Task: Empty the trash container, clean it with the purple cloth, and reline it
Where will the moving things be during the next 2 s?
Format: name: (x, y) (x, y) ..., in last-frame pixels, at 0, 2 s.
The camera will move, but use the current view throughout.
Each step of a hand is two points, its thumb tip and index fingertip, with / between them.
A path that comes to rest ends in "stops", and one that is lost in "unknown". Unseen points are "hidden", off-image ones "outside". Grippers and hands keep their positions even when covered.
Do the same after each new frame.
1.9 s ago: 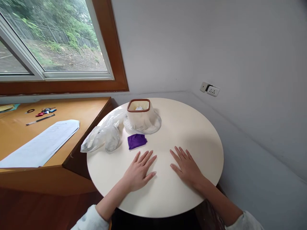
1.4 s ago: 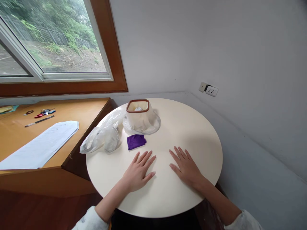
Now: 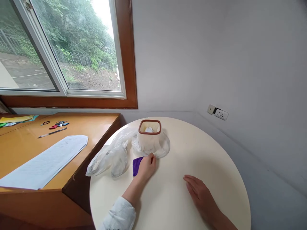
small cream trash container: (150, 135) (166, 158)
brown container rim ring: (150, 127) (167, 147)
white liner bag with paper trash: (151, 143) (168, 167)
left hand: (155, 157)/(154, 163) (166, 171)/(151, 144)
right hand: (188, 185)/(182, 179) (178, 160)/(175, 160)

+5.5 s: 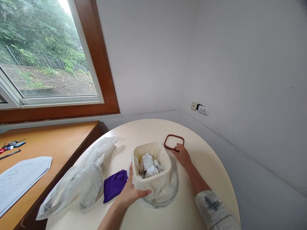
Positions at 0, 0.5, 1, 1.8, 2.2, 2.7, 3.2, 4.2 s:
brown container rim ring: (174, 143) (176, 144) (193, 159) (204, 171) stops
white liner bag with paper trash: (154, 179) (155, 180) (155, 181) (155, 180) (156, 180) (155, 181) (152, 174) (149, 160)
right hand: (174, 150)/(173, 150) (176, 151)/(175, 151) (187, 162)/(188, 164) (173, 173)/(170, 166) (173, 174)/(171, 164) (172, 172)/(171, 165) (190, 164)/(183, 152) (204, 136)/(204, 135)

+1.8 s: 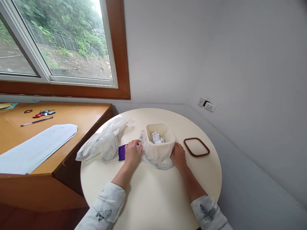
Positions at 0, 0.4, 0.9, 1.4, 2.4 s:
white liner bag with paper trash: (158, 151) (158, 152) (158, 152) (158, 144) (160, 128)
left hand: (141, 146)/(141, 143) (141, 149)/(137, 141) (139, 149)/(143, 147) (125, 140)/(131, 134) (117, 111)/(113, 111)
right hand: (173, 149)/(171, 144) (173, 151)/(172, 144) (172, 149)/(172, 144) (188, 143)/(184, 134) (204, 118)/(204, 119)

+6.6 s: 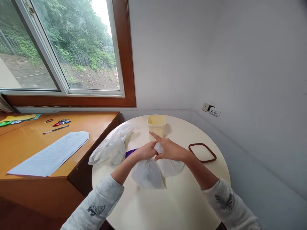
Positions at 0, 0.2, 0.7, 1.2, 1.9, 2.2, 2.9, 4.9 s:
white liner bag with paper trash: (151, 171) (149, 171) (151, 171) (152, 172) (152, 173) (152, 173) (154, 168) (161, 171)
left hand: (155, 155)/(157, 155) (158, 155)/(159, 157) (154, 159)/(154, 160) (149, 163)/(152, 164) (149, 163)/(152, 163) (150, 163)/(153, 164) (151, 160)/(161, 159) (163, 156)/(166, 159)
right hand: (155, 161)/(150, 132) (164, 154)/(156, 149) (174, 155)/(174, 155) (172, 161)/(169, 162) (163, 164)/(153, 147) (164, 159)/(161, 161) (174, 154)/(175, 158) (159, 153)/(163, 156)

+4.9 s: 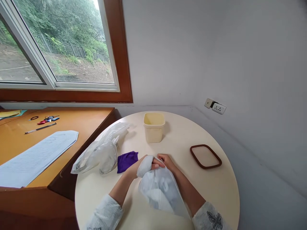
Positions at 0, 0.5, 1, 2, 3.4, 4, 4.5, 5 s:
white liner bag with paper trash: (158, 185) (160, 179) (161, 175) (161, 169) (157, 150) (157, 154) (159, 158) (159, 159)
left hand: (161, 168)/(165, 170) (162, 159)/(166, 153) (158, 155)/(162, 157) (159, 158)/(157, 161) (155, 160)/(158, 157) (157, 159)/(159, 159) (164, 165)/(160, 164) (158, 158)/(159, 165)
right hand: (156, 160)/(161, 163) (161, 158)/(159, 157) (165, 157)/(166, 154) (170, 151)/(174, 138) (156, 161)/(157, 161) (163, 156)/(162, 156) (166, 157)/(161, 154) (165, 156)/(160, 150)

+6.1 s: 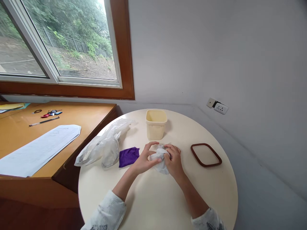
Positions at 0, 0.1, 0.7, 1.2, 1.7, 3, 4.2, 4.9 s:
white liner bag with paper trash: (161, 159) (161, 158) (159, 159) (157, 156) (156, 153) (150, 151) (155, 150) (156, 154)
left hand: (161, 158)/(160, 162) (161, 157)/(161, 160) (155, 152)/(159, 150) (147, 142)/(156, 143) (161, 163)/(162, 150) (138, 138)/(146, 136) (150, 145)/(151, 138) (150, 144)/(150, 143)
right hand: (167, 153)/(162, 156) (167, 154)/(162, 157) (168, 151)/(166, 154) (167, 152)/(165, 157) (165, 150)/(162, 153) (160, 155)/(158, 153) (163, 153)/(160, 150) (164, 154)/(166, 140)

